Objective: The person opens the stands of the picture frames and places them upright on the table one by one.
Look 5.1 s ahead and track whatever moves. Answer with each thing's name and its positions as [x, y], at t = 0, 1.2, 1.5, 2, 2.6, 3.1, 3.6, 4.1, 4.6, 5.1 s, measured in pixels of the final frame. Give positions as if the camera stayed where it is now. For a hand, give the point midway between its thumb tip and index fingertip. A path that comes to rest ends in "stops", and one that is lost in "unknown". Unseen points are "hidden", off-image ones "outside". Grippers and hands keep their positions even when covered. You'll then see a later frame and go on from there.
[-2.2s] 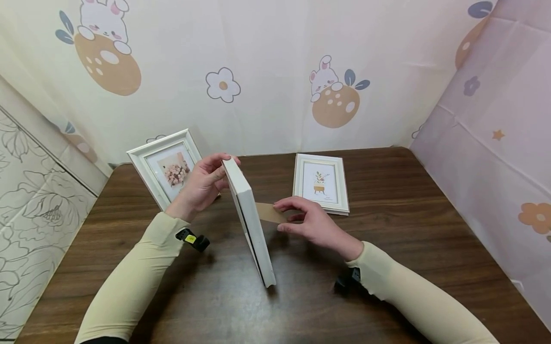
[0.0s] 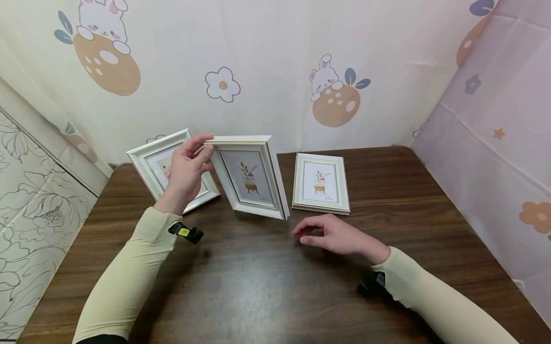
white picture frame with potted plant print: [249, 178] [248, 167] [247, 164] stops
left hand: [221, 139] [226, 137] [227, 135] [229, 134] [227, 132] [216, 137] [219, 160] [232, 192] [250, 219] [258, 231]
right hand: [305, 239] [320, 217] [326, 214] [335, 208] [340, 207] [346, 200] [353, 194] [355, 184] [359, 168] [353, 159]

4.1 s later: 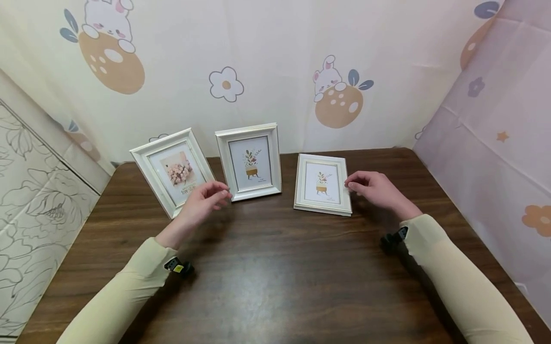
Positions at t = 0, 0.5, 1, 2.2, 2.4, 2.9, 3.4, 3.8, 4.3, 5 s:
left hand: [235, 191] [252, 219] [260, 231] [265, 235] [262, 234] [260, 235] [256, 233] [253, 231] [248, 227] [238, 222]
right hand: [357, 185] [361, 169] [355, 160] [349, 162] [351, 163] [354, 160] [353, 156] [353, 151] [352, 147] [356, 149]

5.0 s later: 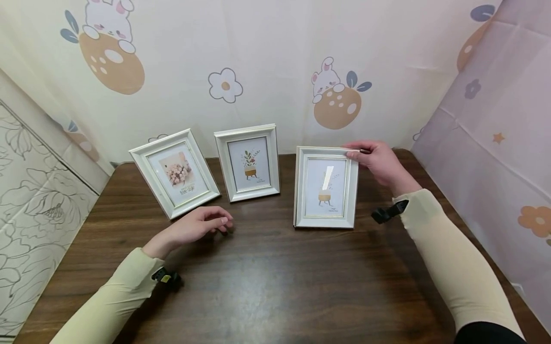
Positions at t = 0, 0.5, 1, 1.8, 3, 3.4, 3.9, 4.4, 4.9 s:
white picture frame with potted plant print: [326, 186] [328, 192] [330, 192] [332, 198] [341, 212] [337, 211] [336, 212] stops
left hand: [237, 222] [237, 221] [242, 223] [250, 222] [299, 235] [314, 245] [317, 254] [315, 254] [310, 253]
right hand: [354, 149] [356, 153] [361, 152] [372, 152] [367, 155] [366, 156] [367, 159] stops

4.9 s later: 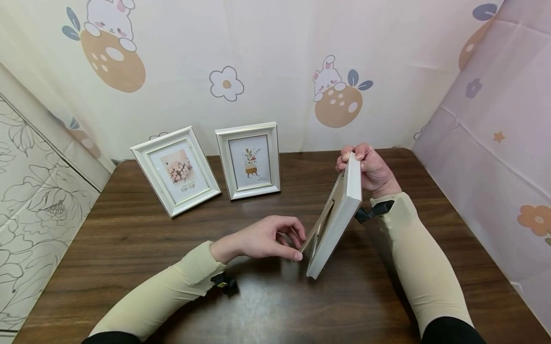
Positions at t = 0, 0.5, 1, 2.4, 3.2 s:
white picture frame with potted plant print: [337, 214] [339, 217] [341, 221] [344, 191] [350, 162]
left hand: [311, 251] [304, 246] [301, 243] [283, 236] [279, 231]
right hand: [368, 162] [368, 165] [368, 168] [386, 151] [389, 134]

